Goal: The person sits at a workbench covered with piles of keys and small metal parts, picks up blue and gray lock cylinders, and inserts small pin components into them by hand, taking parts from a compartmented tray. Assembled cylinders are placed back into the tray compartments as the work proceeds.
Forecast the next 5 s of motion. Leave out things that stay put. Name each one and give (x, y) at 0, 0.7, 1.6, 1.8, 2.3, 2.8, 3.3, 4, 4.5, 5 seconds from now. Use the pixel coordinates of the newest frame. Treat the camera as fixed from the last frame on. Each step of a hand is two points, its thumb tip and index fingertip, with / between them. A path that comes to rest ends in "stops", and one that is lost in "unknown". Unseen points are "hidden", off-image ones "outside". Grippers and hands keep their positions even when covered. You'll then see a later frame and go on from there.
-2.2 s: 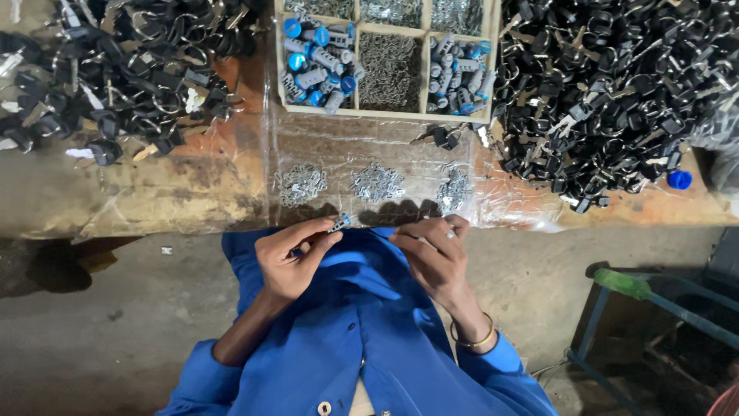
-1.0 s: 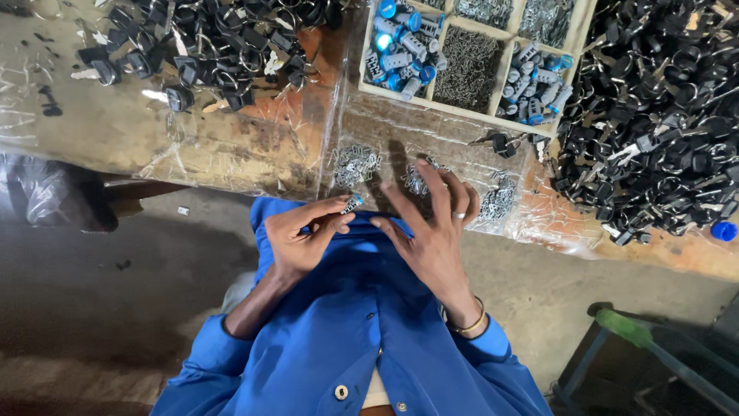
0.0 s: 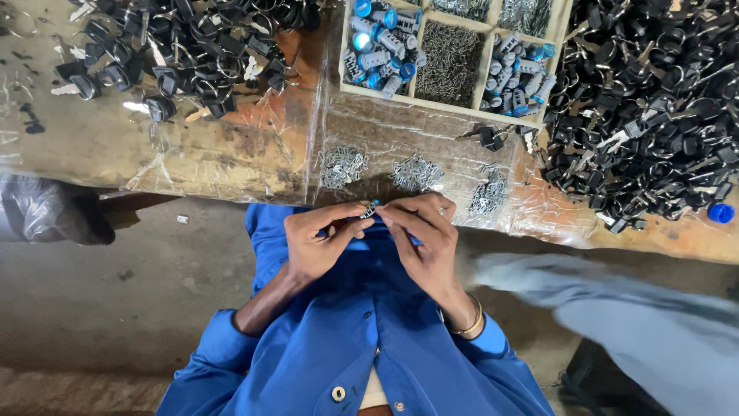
gray lock cylinder with blue cap: (371, 209) (379, 213) (379, 208) (380, 209) (372, 211) (368, 208) (369, 208) (349, 202) (381, 211) (385, 212)
left hand: (364, 225)/(359, 210) (367, 225)/(366, 212) (365, 223)/(365, 208) (363, 225)/(369, 216) (359, 223)/(359, 209) (357, 221)/(356, 207) (361, 221)/(356, 205) (336, 215)/(336, 202) (365, 223)/(368, 208) (369, 229)/(373, 217)
right hand: (386, 221)/(384, 209) (456, 206)/(474, 183) (387, 221)/(389, 199) (386, 227)/(392, 213) (393, 223)/(403, 200) (399, 227)/(398, 217) (383, 220)/(388, 210) (377, 225)/(371, 216) (391, 224)/(396, 208) (395, 231)/(394, 220)

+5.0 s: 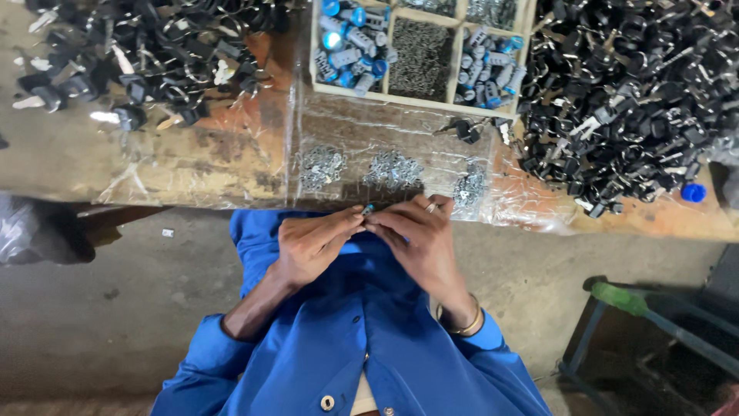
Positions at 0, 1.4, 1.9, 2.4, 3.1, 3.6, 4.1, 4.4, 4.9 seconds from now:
gray lock cylinder with blue cap: (367, 210) (370, 208) (361, 224) (354, 222) (354, 214) (349, 211) (391, 250) hidden hidden
bunch of black-headed keys: (465, 131) (465, 131) (465, 131) (465, 131) (510, 198) (407, 208) hidden hidden hidden
left hand: (353, 228)/(356, 216) (348, 231)/(358, 220) (352, 241)/(359, 225) (358, 233)/(348, 212) (358, 219)/(352, 204) (351, 212)/(346, 202) (355, 248)/(348, 230) (357, 234)/(350, 217) (389, 185)/(391, 165)
right hand: (379, 228)/(377, 217) (372, 231)/(374, 213) (364, 238)/(374, 222) (405, 165)/(419, 139) (499, 212)/(509, 189) (387, 218)/(390, 203) (422, 193)/(412, 183) (524, 113)/(543, 84) (507, 132)/(520, 114)

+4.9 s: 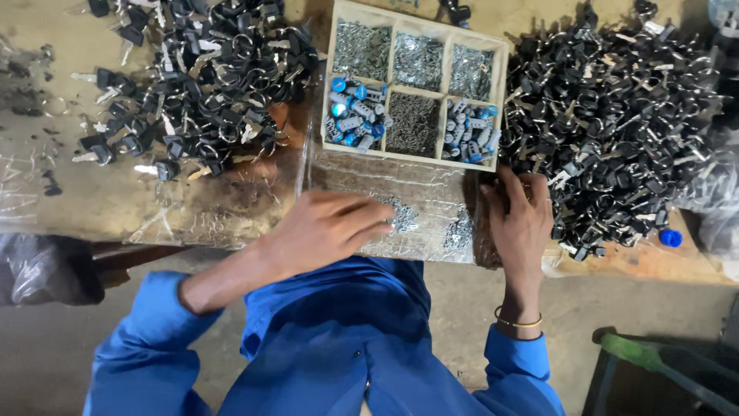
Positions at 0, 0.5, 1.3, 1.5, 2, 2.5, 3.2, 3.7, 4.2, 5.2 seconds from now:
gray lock cylinder with blue cap: hidden hidden (455, 140) (427, 142) (395, 134) (397, 126) (400, 119) (402, 112) (398, 116) (404, 113)
bunch of black-headed keys: hidden hidden (525, 198) (523, 194) (510, 192) (448, 184) (442, 183) stops
left hand: (385, 234)/(387, 216) (460, 150)/(446, 128) (447, 151)/(443, 137) (427, 149)/(415, 135) (398, 142)/(387, 127) (394, 134)/(399, 114) (391, 128)/(392, 114) stops
right hand: (490, 188)/(499, 173) (508, 192)/(501, 180) (540, 180)/(551, 183) (512, 182)/(529, 180) (525, 185)/(534, 191) (439, 191)/(451, 180) (412, 128)/(415, 124) (423, 108)/(421, 95) (414, 120)/(405, 106) (414, 118)/(415, 108)

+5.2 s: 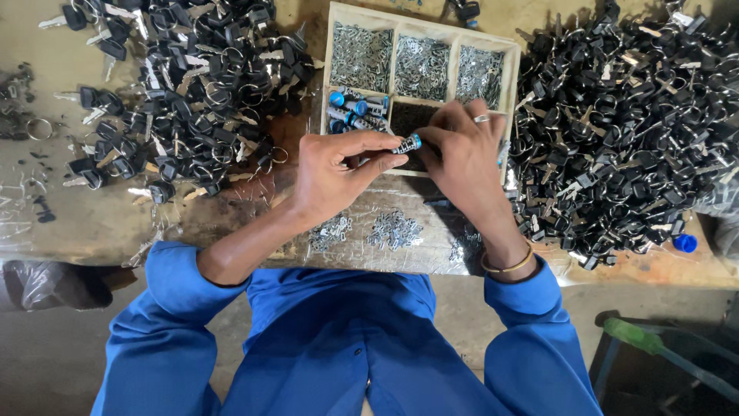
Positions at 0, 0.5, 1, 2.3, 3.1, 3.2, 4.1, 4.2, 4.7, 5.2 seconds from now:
right hand: (418, 142)/(420, 132) (428, 128)/(439, 127) (419, 147)/(421, 135) (416, 145)/(416, 132) (407, 157)/(409, 141) (411, 159)/(408, 146) (405, 151)/(404, 143) (405, 151)/(405, 143) (411, 146)/(410, 134) (422, 134)/(417, 120)

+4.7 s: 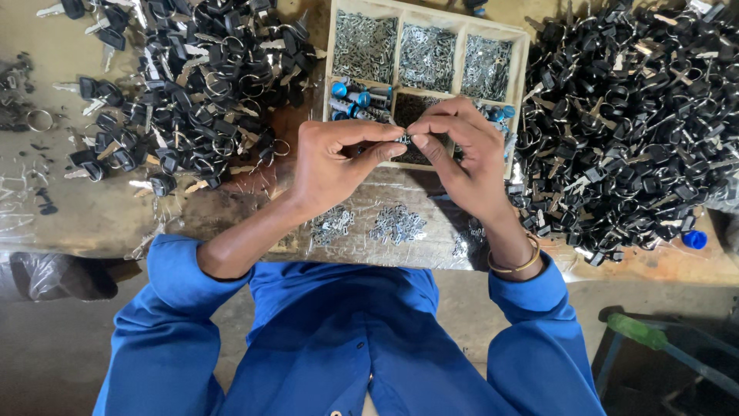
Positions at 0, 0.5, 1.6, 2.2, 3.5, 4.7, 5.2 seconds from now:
gray lock cylinder with blue cap: (403, 138) (412, 137) (411, 137) (407, 137) (409, 139) (362, 272) (370, 272)
left hand: (399, 147)/(397, 129) (398, 147)/(398, 132) (402, 148)/(401, 131) (397, 149)/(398, 134) (397, 148)/(398, 134) (360, 282)/(354, 266) (365, 282)/(361, 265)
right hand: (417, 138)/(416, 126) (428, 126)/(423, 112) (424, 139)/(425, 127) (422, 147)/(418, 133) (466, 189)/(462, 179) (424, 290)/(426, 285) (388, 284)/(390, 275)

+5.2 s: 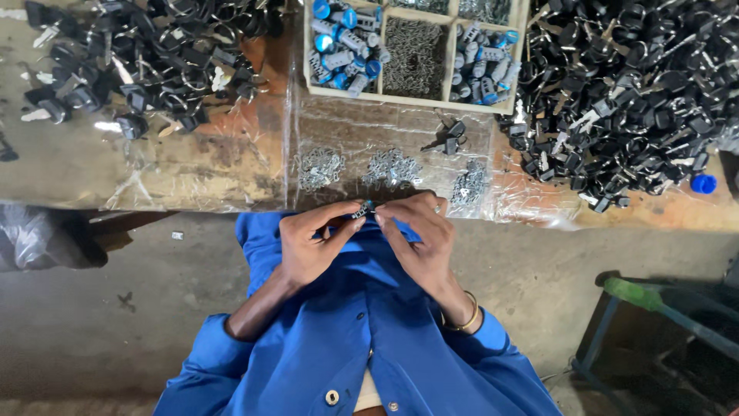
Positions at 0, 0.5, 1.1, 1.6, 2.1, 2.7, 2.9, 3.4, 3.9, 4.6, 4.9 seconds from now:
gray lock cylinder with blue cap: (364, 209) (357, 210) (354, 209) (346, 208) (355, 209) (358, 206) (357, 209) (358, 212) (361, 211) (367, 212) (377, 218)
left hand: (359, 222)/(355, 203) (351, 223)/(347, 208) (353, 222)/(344, 206) (341, 224)/(335, 206) (349, 223)/(345, 206) (343, 223)/(343, 205) (344, 224)/(346, 210) (349, 226)/(346, 210) (357, 226)/(353, 210) (361, 225)/(354, 210) (364, 235)/(365, 222)
right hand: (383, 220)/(384, 209) (377, 220)/(379, 199) (369, 220)/(367, 208) (366, 218)/(373, 199) (396, 213)/(389, 200) (365, 217)/(368, 197) (360, 221)/(366, 208) (434, 203)/(447, 194) (433, 223)/(455, 202) (377, 226)/(379, 216) (385, 239)/(388, 229)

